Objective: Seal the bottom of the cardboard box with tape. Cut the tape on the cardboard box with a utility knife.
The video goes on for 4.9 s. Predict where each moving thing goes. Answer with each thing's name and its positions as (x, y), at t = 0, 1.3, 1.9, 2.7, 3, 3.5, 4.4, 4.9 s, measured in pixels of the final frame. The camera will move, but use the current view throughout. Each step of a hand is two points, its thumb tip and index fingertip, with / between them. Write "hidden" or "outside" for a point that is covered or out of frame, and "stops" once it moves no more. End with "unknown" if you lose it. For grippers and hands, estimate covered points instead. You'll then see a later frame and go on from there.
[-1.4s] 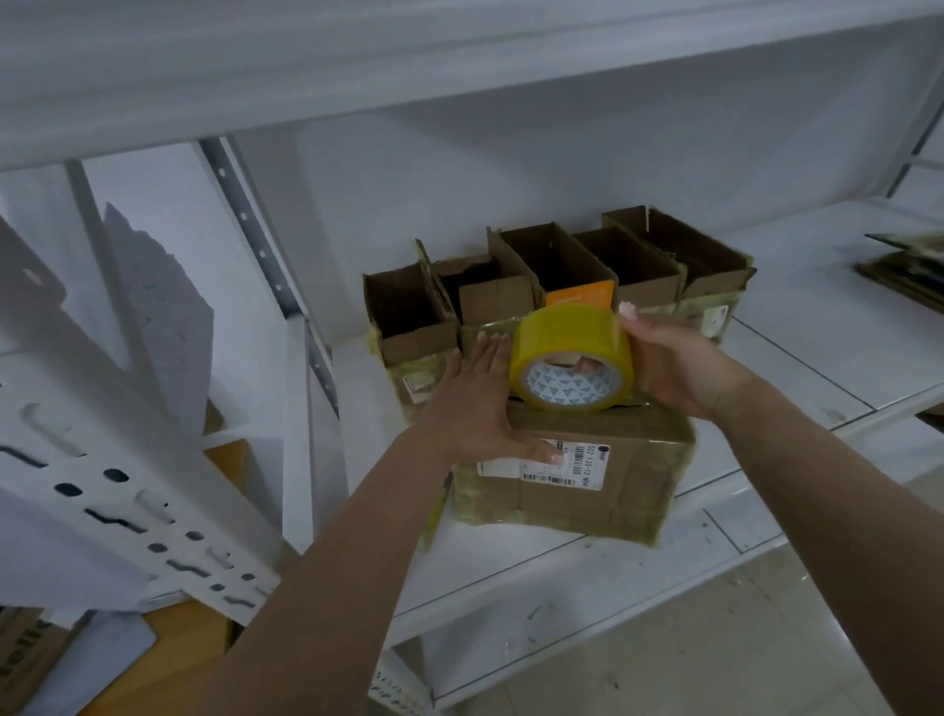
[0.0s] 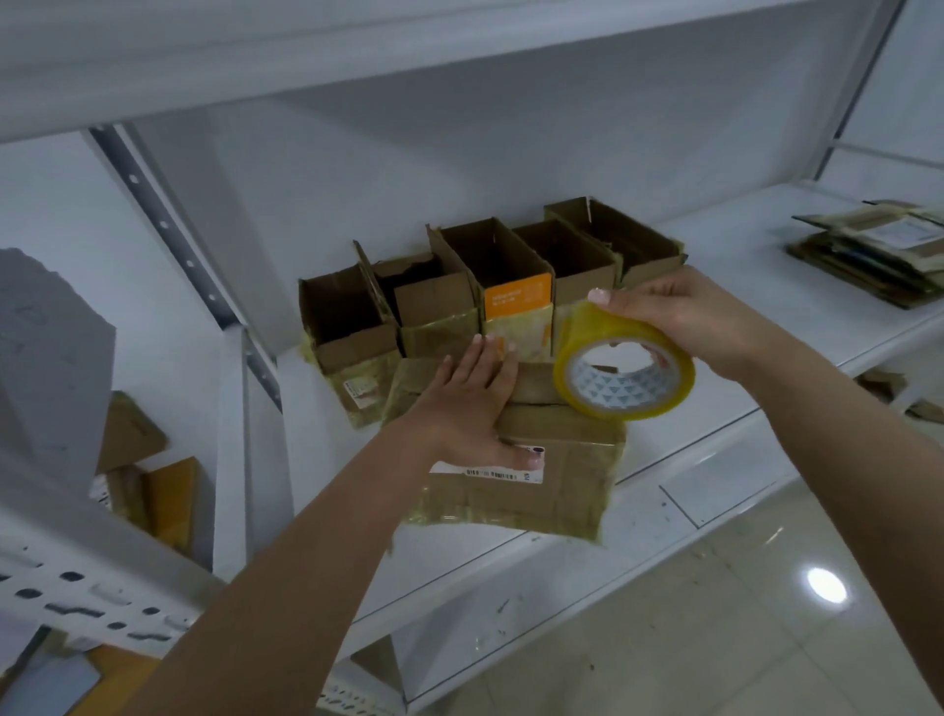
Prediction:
taped cardboard box with white label: (509, 450) (517, 427) (518, 427) (511, 425) (511, 422) (520, 419) stops
yellow packing tape roll: (622, 365) (688, 453) (678, 441) (684, 452) (686, 457) (715, 485) (708, 493) (727, 480)
yellow utility knife: (378, 507) (378, 507) (383, 502) (649, 336) (643, 352) (675, 405) (667, 374) (663, 360)
left hand: (540, 460)/(515, 344) (575, 449)/(599, 365) (403, 498)/(365, 505) (628, 330)/(637, 375) (624, 344)/(624, 387) (649, 385)/(630, 418) (657, 385)/(620, 352) (640, 397)/(623, 363)
right hand: (590, 292)/(610, 336) (615, 381)/(638, 408) (619, 356)/(633, 389) (657, 407)/(637, 402) (656, 414)/(642, 396) (676, 417)/(664, 431) (668, 415)/(659, 424) (693, 408)/(686, 422)

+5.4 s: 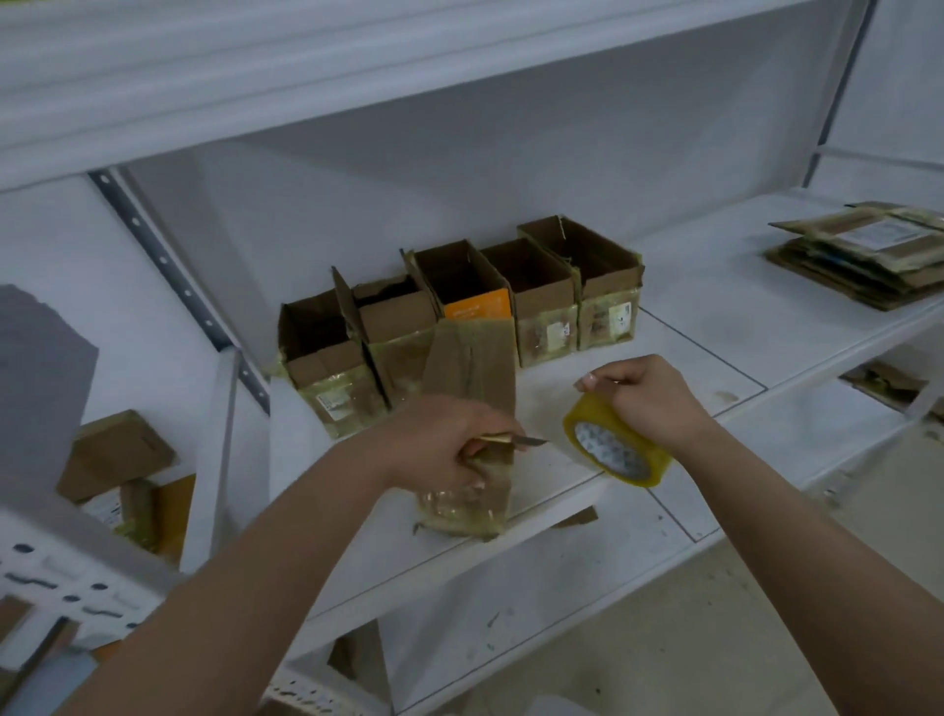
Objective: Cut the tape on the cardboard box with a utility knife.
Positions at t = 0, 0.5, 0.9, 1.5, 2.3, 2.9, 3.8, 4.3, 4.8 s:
taped cardboard box with white label: (469, 421) (452, 433) (452, 433) (452, 433) (452, 433) (452, 433) (460, 432) (468, 444) (484, 444)
yellow packing tape roll: (617, 440) (596, 439) (586, 459) (555, 435) (569, 518) (555, 527) (559, 527) (586, 548) (613, 571)
yellow utility knife: (504, 440) (453, 351) (509, 360) (430, 362) (338, 453) (373, 470) (498, 403) (495, 437) (536, 504)
left hand: (485, 473)/(526, 433) (484, 334)/(484, 374) (545, 360)/(533, 387) (470, 358)/(444, 385) (372, 437)/(354, 477) (396, 454)/(397, 491) (506, 401)/(494, 454) (496, 434)/(488, 476) (543, 493)/(504, 522)
right hand: (582, 371)/(571, 383) (553, 363)/(543, 373) (543, 371)/(533, 386) (529, 359)/(525, 366) (500, 450)/(529, 456) (498, 462)/(520, 468) (523, 476)/(520, 463) (526, 513)/(530, 501) (560, 516)/(553, 521)

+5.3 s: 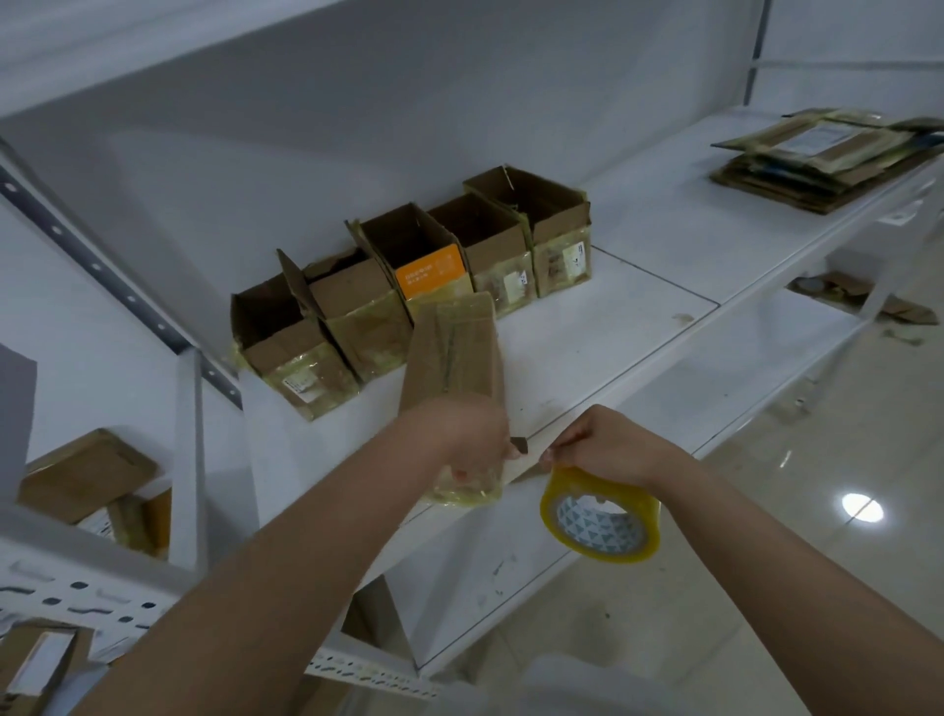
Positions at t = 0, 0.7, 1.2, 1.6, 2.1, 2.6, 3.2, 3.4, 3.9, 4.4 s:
taped cardboard box with white label: (454, 396) (451, 394) (464, 393) (447, 380) (451, 392) (441, 408) (423, 418) (419, 417) (414, 426) (414, 426)
yellow packing tape roll: (599, 515) (607, 507) (587, 418) (614, 360) (601, 338) (542, 380) (523, 381) (518, 378) (504, 376) (478, 373)
yellow utility knife: (516, 446) (509, 402) (481, 377) (432, 383) (479, 388) (400, 402) (368, 380) (377, 374) (366, 330) (369, 337)
left hand: (506, 443)/(484, 462) (492, 433)/(479, 416) (501, 402)/(467, 365) (410, 410)/(444, 347) (474, 404)/(485, 356) (408, 417)/(429, 364) (367, 390)/(381, 353) (384, 380)/(385, 351) (408, 304)/(421, 335) (408, 325)/(392, 362)
right hand: (542, 452)/(536, 458) (558, 439)/(564, 462) (557, 350)/(555, 363) (603, 284)/(597, 297) (594, 260)/(592, 270) (522, 303)/(510, 317) (497, 306)/(487, 319) (486, 303)/(478, 318) (459, 307)/(453, 324) (440, 310)/(439, 315)

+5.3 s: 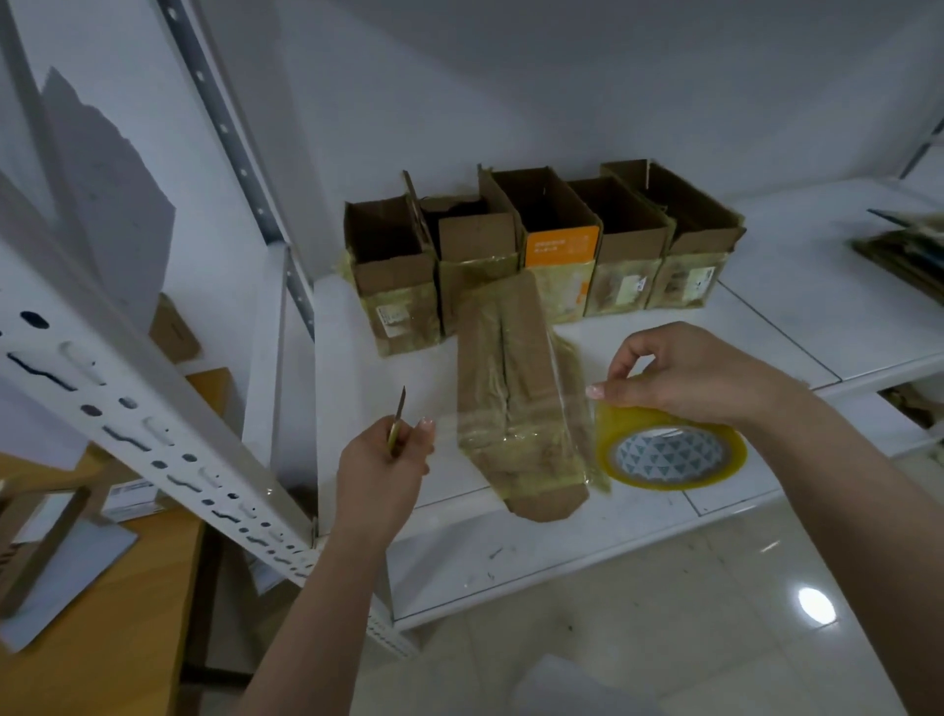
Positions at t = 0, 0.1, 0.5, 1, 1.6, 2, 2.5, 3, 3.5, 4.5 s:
taped cardboard box with white label: (519, 396) (519, 396) (543, 397) (548, 398) (548, 397) (559, 401) (568, 402) (559, 401) (557, 402) (562, 394)
yellow packing tape roll: (670, 446) (665, 450) (660, 482) (657, 483) (671, 472) (706, 496) (775, 488) (755, 507) (798, 454) (696, 351)
yellow utility knife: (395, 428) (405, 436) (469, 448) (480, 401) (661, 343) (699, 354) (751, 419) (684, 372) (691, 363) (662, 330)
left hand: (422, 414)/(420, 453) (432, 423)/(435, 460) (497, 436)/(505, 484) (500, 388)/(479, 429) (620, 373)/(605, 390) (619, 367)/(617, 410) (639, 414)/(621, 442) (618, 403)/(600, 409) (624, 410)/(613, 394) (626, 368)/(621, 369)
right hand: (583, 391)/(613, 390) (585, 400)/(613, 399) (604, 443)/(613, 435) (601, 435)/(608, 431) (627, 437)/(619, 424) (622, 443)/(625, 445) (666, 415)/(658, 428) (656, 437)/(656, 451) (708, 375)/(695, 382) (671, 334)/(676, 318)

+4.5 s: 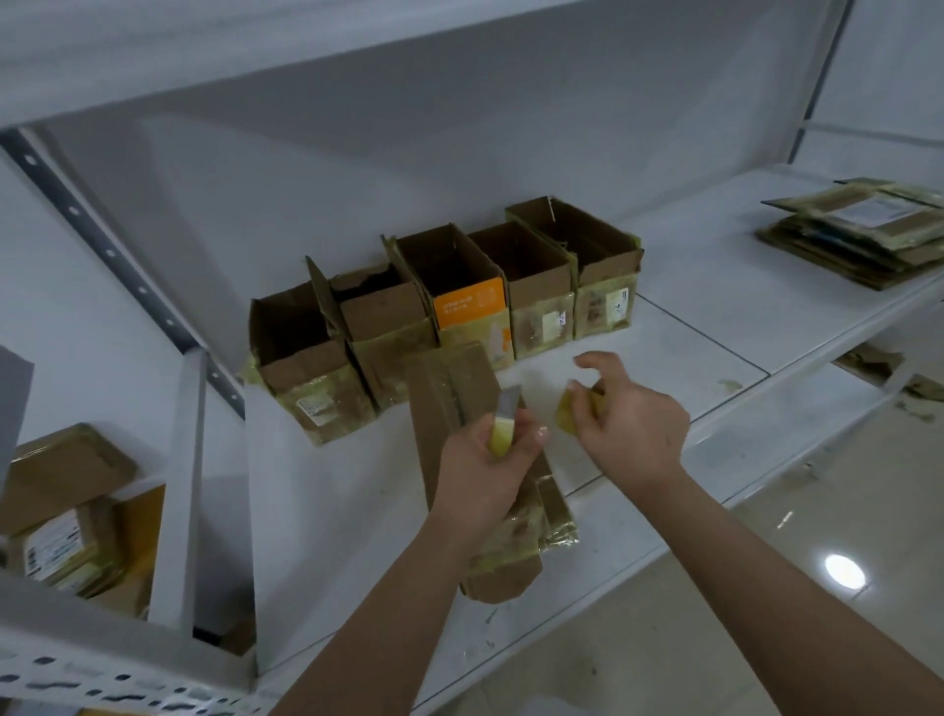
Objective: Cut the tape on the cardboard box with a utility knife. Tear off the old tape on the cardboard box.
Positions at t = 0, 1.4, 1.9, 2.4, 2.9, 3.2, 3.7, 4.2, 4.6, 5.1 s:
taped cardboard box with white label: (479, 465) (458, 466) (453, 475) (463, 471) (455, 461) (454, 459) (453, 464) (458, 474) (454, 477) (447, 488)
yellow utility knife: (503, 425) (264, 555) (264, 555) (264, 555) (264, 555) (264, 555) (264, 555) (264, 555) hidden hidden
left hand: (537, 426)/(533, 426) (445, 500)/(434, 453) (467, 543)/(452, 484) (448, 522)/(455, 478) (417, 468)/(433, 432) (428, 420)/(441, 405) (413, 399)/(417, 387) (419, 413)/(424, 404) (436, 436)/(438, 417) (446, 454)/(443, 452)
right hand: (578, 378)/(581, 359) (492, 458)/(483, 426) (472, 532)/(472, 461) (501, 515)/(484, 457) (501, 460)/(493, 406) (496, 439)/(492, 393) (526, 382)/(500, 343) (495, 406)/(484, 385) (482, 441)/(477, 413) (466, 450)/(452, 443)

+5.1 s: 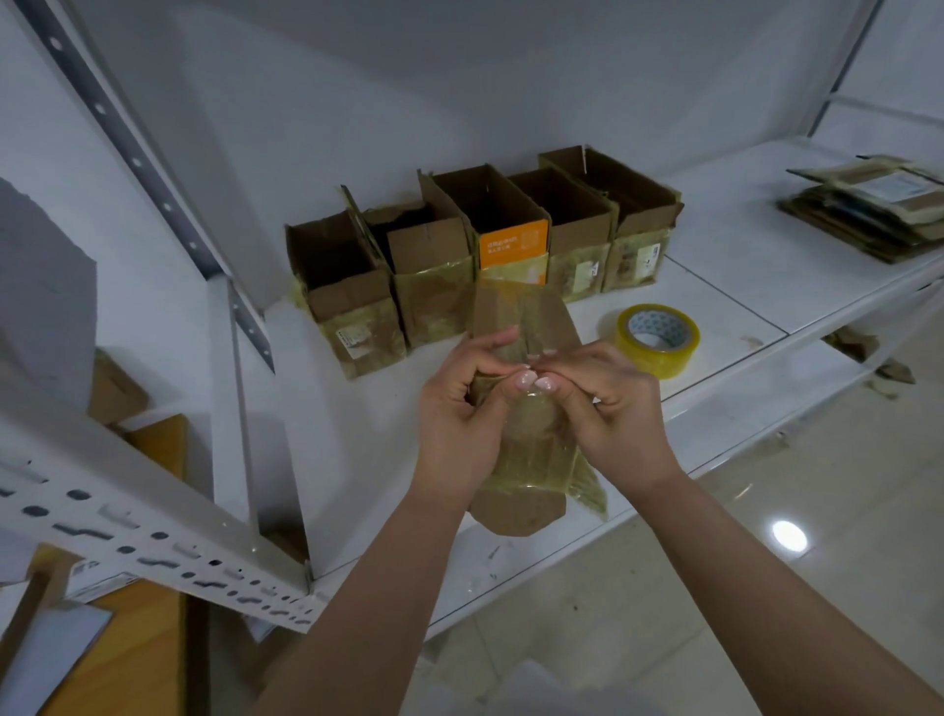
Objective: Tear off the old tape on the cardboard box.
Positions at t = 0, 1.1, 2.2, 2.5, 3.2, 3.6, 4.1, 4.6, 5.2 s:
taped cardboard box with white label: (525, 406) (504, 402) (535, 395) (514, 393) (508, 390) (515, 379) (520, 379) (516, 375) (521, 381)
left hand: (528, 373)/(525, 371) (456, 359)/(478, 337) (503, 371)/(513, 338) (482, 389)/(486, 361) (501, 435)/(497, 400) (483, 395)/(482, 352) (467, 326)/(476, 274) (506, 325)/(510, 317) (473, 302)/(481, 308)
right hand: (544, 372)/(528, 366) (536, 381)/(525, 362) (545, 366)/(549, 352) (535, 414)/(544, 353) (533, 438)/(530, 391) (545, 402)/(538, 358) (557, 336)/(544, 304) (551, 349)/(542, 309) (579, 320)/(547, 275)

